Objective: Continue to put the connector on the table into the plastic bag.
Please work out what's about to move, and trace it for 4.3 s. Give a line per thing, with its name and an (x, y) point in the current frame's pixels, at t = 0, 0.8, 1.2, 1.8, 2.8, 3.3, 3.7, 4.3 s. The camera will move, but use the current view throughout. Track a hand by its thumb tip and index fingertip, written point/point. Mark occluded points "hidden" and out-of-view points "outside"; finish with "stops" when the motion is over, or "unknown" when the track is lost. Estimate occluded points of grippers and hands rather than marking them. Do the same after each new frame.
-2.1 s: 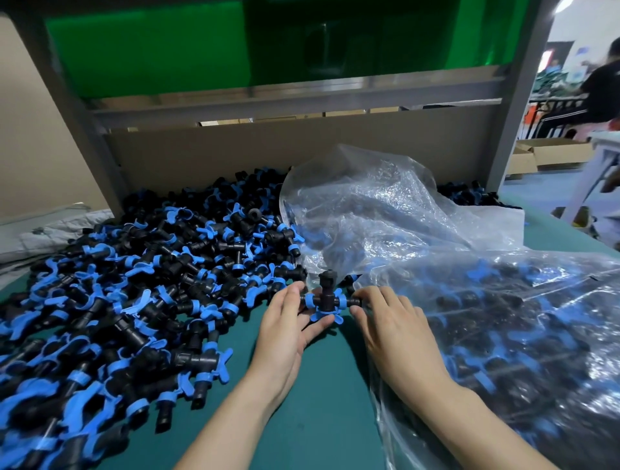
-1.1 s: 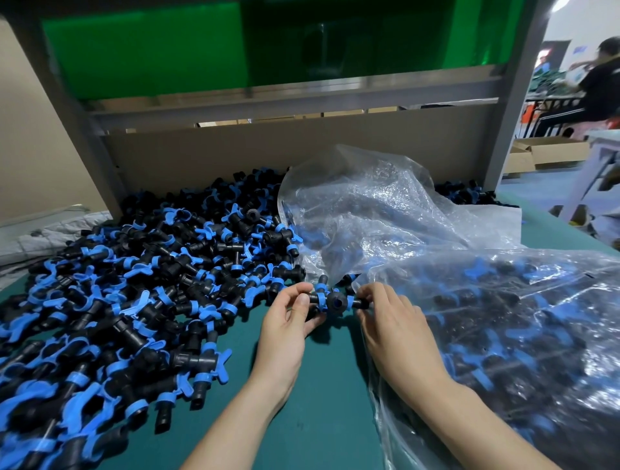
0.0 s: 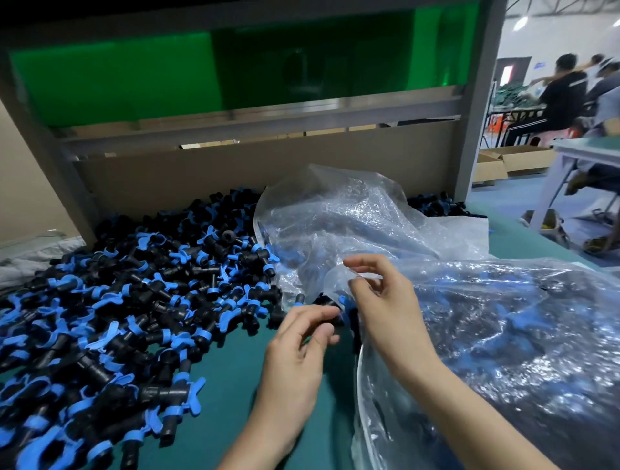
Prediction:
clear plastic bag of connectors: (494, 359) (516, 362) (526, 360) (500, 366) (473, 359) stops
black and blue tee connector: (283, 316) (283, 316) (283, 316) (294, 315) (298, 331) (300, 331) (299, 330) (303, 327)
left hand: (325, 324)/(341, 314) (366, 339)/(387, 332) unknown
right hand: (356, 280)/(343, 263) (356, 269)/(335, 256) (357, 261)/(333, 251) (346, 295)/(317, 282) (326, 334)/(322, 322) (326, 333)/(322, 323) (328, 334)/(327, 325) (327, 335)/(328, 327)

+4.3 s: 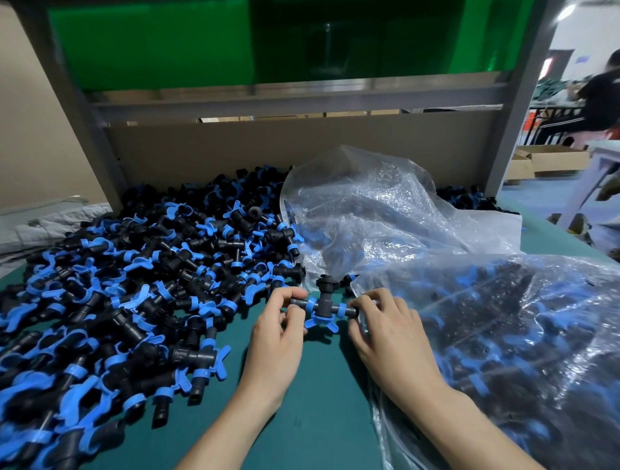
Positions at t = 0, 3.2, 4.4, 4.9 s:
clear plastic bag of connectors: (504, 354) hidden (526, 371) (526, 371)
black and blue tee connector: hidden hidden (298, 314) (313, 320)

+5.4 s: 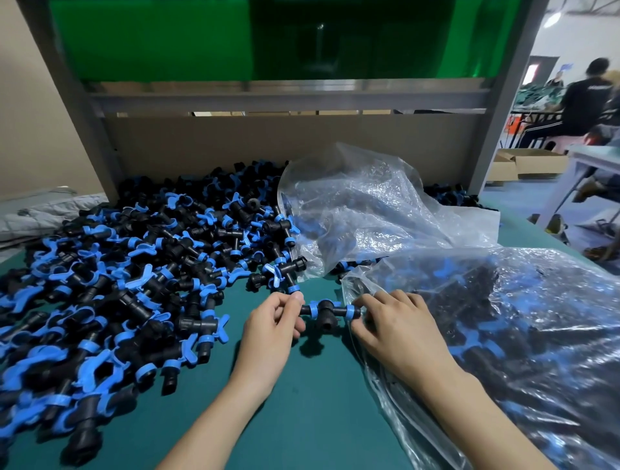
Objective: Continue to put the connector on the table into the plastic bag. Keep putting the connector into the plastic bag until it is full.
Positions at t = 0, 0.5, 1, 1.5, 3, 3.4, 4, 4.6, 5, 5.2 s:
clear plastic bag of connectors: (496, 344) (496, 344) (496, 344) (496, 344) (599, 362) (615, 352) (515, 339) (483, 333) (480, 331) (477, 330)
left hand: (296, 294)/(303, 312) (298, 293)/(304, 312) (301, 295)/(307, 304) (302, 299)/(309, 294) unknown
right hand: (356, 314)/(358, 308) (355, 313)/(360, 312) (356, 316)/(360, 312) (358, 314)/(364, 317) (391, 206)/(441, 252) (393, 186)/(455, 244) (385, 191)/(405, 240) (352, 215)/(342, 258) (346, 220)/(337, 262) (345, 221)/(339, 263)

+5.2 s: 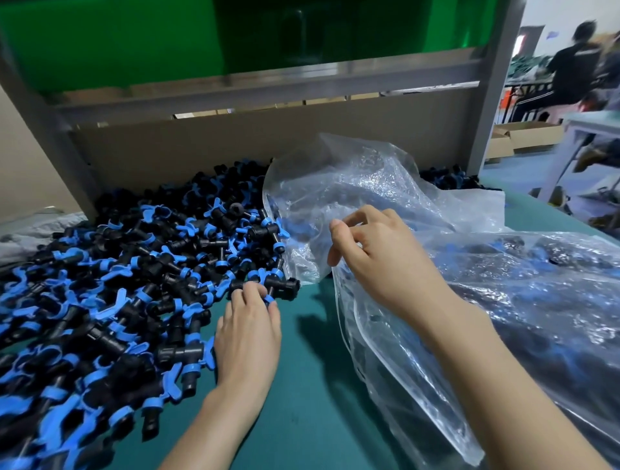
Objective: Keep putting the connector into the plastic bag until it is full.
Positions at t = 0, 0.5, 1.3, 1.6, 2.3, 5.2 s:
black and blue tee connector: (276, 285) (295, 285) (299, 284) (298, 283) (304, 284) hidden
left hand: (272, 299)/(263, 294) (261, 280)/(269, 274) (265, 274)/(280, 278) (266, 274)/(281, 279) (277, 289)/(281, 275) unknown
right hand: (334, 222)/(332, 270) (319, 251)/(321, 260) (311, 286)/(322, 278) (309, 287)/(324, 282) (325, 288)/(328, 277) unknown

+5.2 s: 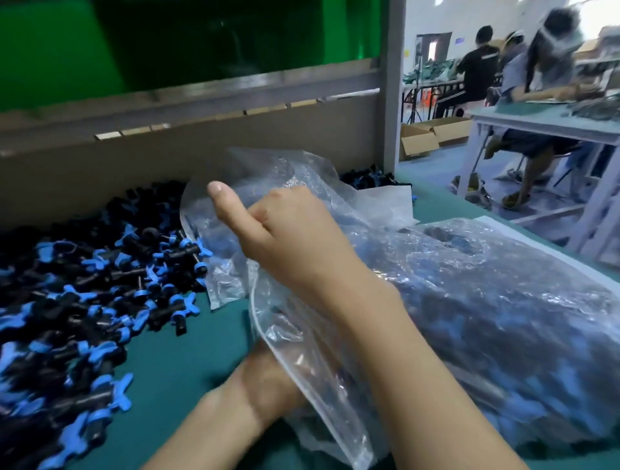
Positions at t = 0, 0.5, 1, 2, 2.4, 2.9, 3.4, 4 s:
black and blue tee connector: (174, 310) (177, 315) (177, 313) (234, 307) (235, 308) (235, 307) (241, 302) (242, 304)

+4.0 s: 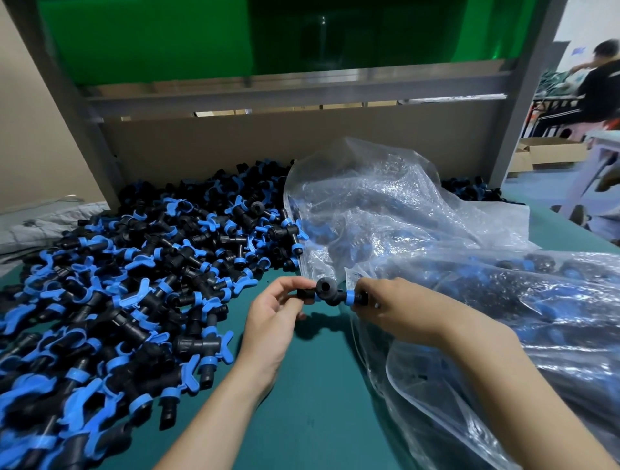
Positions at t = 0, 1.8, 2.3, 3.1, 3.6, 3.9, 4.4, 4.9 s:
black and blue tee connector: hidden hidden hidden hidden (271, 253) (331, 277) (327, 287) (331, 287)

